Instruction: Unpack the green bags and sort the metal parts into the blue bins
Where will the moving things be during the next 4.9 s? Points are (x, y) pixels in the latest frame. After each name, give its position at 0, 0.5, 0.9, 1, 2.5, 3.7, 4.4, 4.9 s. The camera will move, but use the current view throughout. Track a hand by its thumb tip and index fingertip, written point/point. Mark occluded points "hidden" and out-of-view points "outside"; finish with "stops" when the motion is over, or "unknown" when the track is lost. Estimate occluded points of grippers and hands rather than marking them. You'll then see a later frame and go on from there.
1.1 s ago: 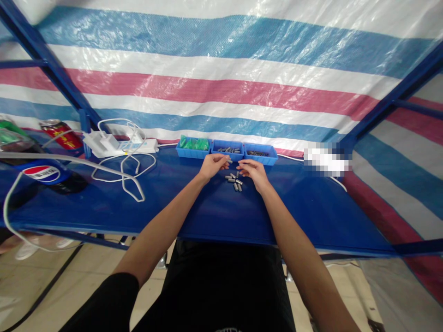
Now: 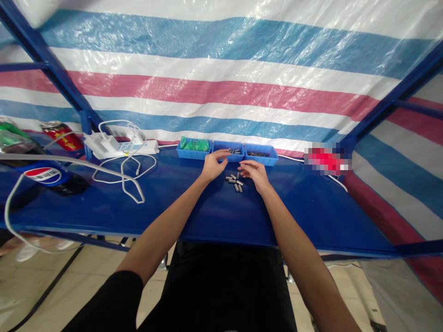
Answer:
small metal cylinder: hidden hidden (229, 170) (229, 167) (230, 159) hidden hidden hidden
left hand: (227, 161)/(233, 156) (227, 172)/(235, 172) (228, 170)/(231, 170) (230, 168)/(233, 168) (233, 160)/(230, 156) (228, 171)/(232, 171) (234, 164)/(233, 163) (233, 158)/(230, 164)
right hand: (240, 165)/(240, 164) (250, 162)/(249, 161) (248, 162)/(247, 162) (247, 163)/(247, 162) (240, 165)/(239, 162) (244, 164)/(243, 162) (241, 165)/(240, 163) (235, 168)/(236, 164)

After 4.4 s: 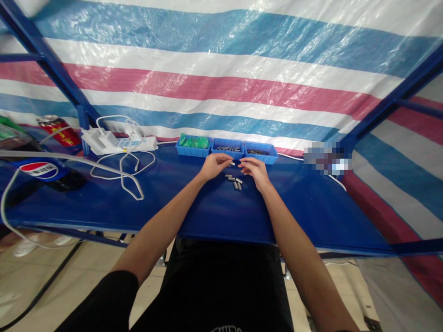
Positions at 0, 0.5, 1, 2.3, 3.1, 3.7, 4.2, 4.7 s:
small metal cylinder: (228, 175) (228, 175) (228, 175) (229, 173) (231, 161) (234, 163) hidden hidden
left hand: (234, 162)/(233, 161) (233, 155)/(230, 162) (235, 161)/(232, 160) (228, 175)/(232, 173) (233, 157)/(231, 162) (235, 164)/(233, 161) (231, 159)/(230, 145) (240, 186)/(243, 182)

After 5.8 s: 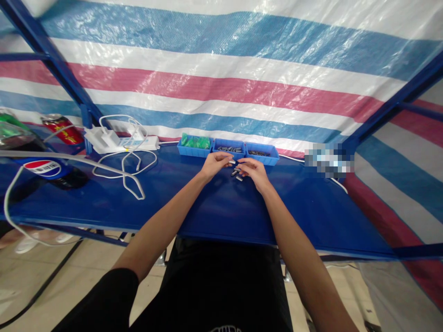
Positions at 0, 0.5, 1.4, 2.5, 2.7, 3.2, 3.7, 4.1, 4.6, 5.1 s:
small metal cylinder: hidden hidden (230, 171) (231, 160) (233, 161) hidden hidden hidden hidden hidden
small metal cylinder: (233, 173) (233, 173) (233, 173) (233, 173) (233, 173) (233, 173) (232, 173) (231, 170) (232, 163) (235, 164)
left hand: (235, 159)/(233, 157) (235, 157)/(231, 154) (227, 171)/(237, 171) (233, 155)/(233, 159) (235, 159)/(233, 156) (232, 155)/(232, 149) (234, 174)/(237, 171) (231, 171)/(236, 170) (235, 157)/(233, 160) (237, 165)/(235, 162)
right hand: (238, 165)/(238, 162) (239, 165)/(239, 162) (249, 163)/(248, 160) (242, 164)/(242, 162) stops

